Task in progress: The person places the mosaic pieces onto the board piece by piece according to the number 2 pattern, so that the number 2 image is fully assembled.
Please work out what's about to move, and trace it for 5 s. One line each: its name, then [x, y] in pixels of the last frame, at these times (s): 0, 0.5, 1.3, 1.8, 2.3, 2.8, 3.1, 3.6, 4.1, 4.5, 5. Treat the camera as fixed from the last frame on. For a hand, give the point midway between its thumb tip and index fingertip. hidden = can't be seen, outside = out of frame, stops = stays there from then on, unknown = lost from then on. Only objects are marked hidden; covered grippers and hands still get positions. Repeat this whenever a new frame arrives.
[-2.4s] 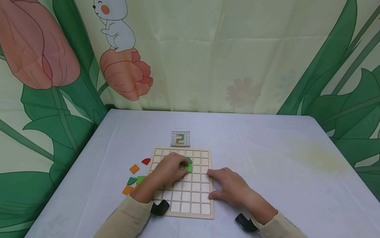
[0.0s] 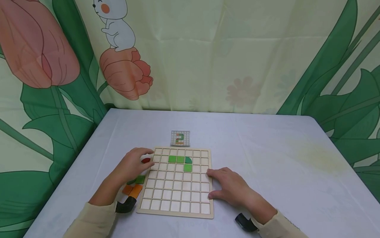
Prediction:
red quarter-circle tile: [146, 161] [146, 161] [146, 161] [145, 160] [145, 159] [145, 160] [145, 160] [145, 160] [153, 162] [160, 164] [169, 168]
left hand: [155, 159] [149, 160] [148, 162] [147, 161] [148, 161] [147, 162] [147, 162] [147, 162] [155, 164] [162, 166] [171, 171]

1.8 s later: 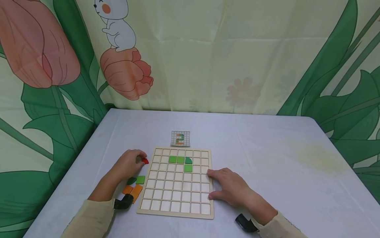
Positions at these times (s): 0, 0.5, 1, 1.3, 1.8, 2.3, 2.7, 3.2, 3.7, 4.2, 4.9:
red quarter-circle tile: [145, 161] [145, 160] [145, 161] [146, 160] [145, 160] [153, 162] [160, 164] [169, 168] [179, 173] [185, 176] [186, 176]
left hand: [147, 161] [148, 161] [148, 162] [147, 162] [147, 163] [155, 164] [162, 166] [171, 171] [181, 176] [186, 178] [188, 179]

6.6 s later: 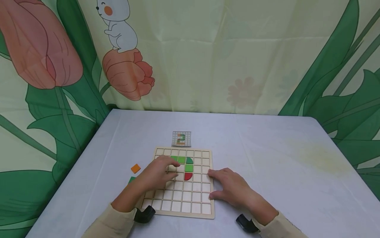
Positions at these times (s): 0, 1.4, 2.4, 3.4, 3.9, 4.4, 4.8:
orange square tile: [135, 169] [136, 168] [136, 168] [155, 173] [165, 175] [171, 177] [175, 176]
left hand: [180, 172] [137, 168] [137, 169] [156, 174] [167, 176] [174, 178] [177, 177]

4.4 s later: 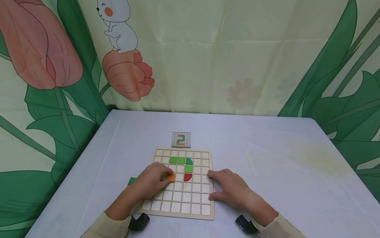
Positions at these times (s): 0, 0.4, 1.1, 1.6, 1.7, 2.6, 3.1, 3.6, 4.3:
orange square tile: [171, 178] [174, 177] [177, 177] stops
left hand: [173, 179] [177, 178] [180, 178] [180, 178] [181, 178] [182, 179] [175, 175] [161, 169] [143, 172]

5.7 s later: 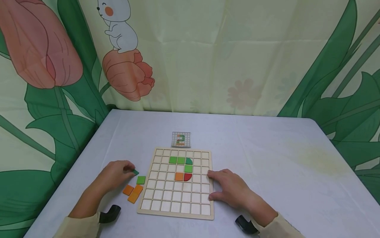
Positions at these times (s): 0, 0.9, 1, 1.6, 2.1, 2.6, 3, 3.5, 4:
dark green quarter-circle tile: [135, 172] [137, 168] [137, 168] [139, 167] [142, 165] [152, 167] [161, 171] [166, 174] [169, 176]
left hand: [135, 174] [142, 171] [142, 170] [142, 168] [145, 167] [156, 168] [166, 173] [171, 176] [174, 177]

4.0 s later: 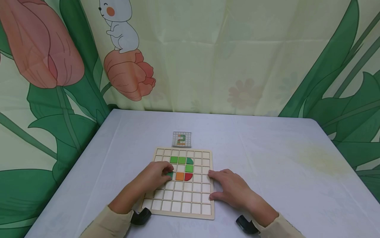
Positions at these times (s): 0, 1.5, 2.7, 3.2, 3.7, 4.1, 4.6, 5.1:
left hand: [175, 176] [176, 177] [168, 173] [156, 174] [145, 177] [142, 178] stops

